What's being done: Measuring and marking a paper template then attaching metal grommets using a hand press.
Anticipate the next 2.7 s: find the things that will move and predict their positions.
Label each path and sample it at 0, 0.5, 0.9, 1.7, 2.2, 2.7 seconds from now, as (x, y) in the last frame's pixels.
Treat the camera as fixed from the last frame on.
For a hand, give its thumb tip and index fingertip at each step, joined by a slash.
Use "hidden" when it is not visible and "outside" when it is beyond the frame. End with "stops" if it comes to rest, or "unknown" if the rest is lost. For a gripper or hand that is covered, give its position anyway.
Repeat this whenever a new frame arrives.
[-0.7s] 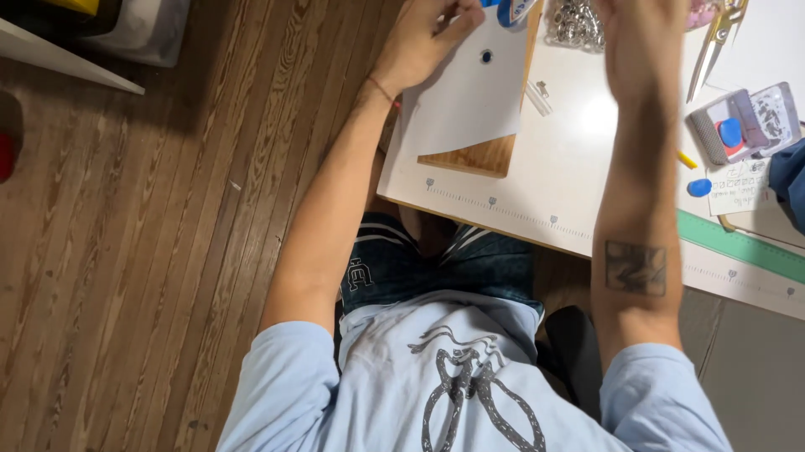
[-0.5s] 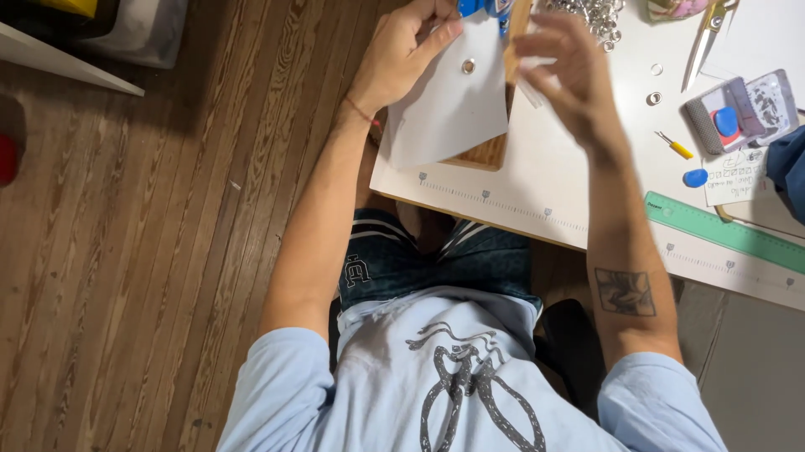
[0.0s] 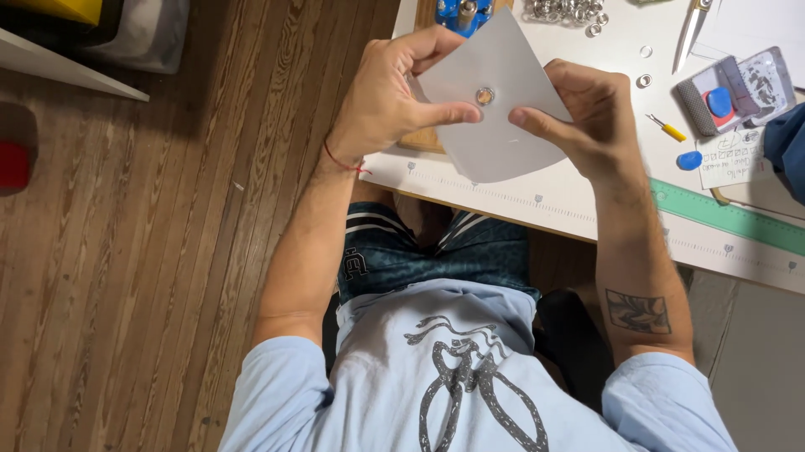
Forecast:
white sheet with a grommet: (493, 100) (541, 163) (563, 206) (542, 174) (533, 200) (575, 164)
small metal grommet: (643, 80) (643, 80) (643, 80) hidden hidden (609, 155)
left hand: (488, 118)/(477, 65) (516, 158)/(512, 168) (530, 188)/(530, 199) (540, 202)/(531, 228) (554, 187)/(596, 129) (583, 149)/(578, 129)
right hand: (511, 116)/(514, 98) (565, 164)/(603, 182) (647, 189)/(648, 203) (635, 83)/(652, 73) (653, 76)/(654, 74) (599, 155)/(610, 148)

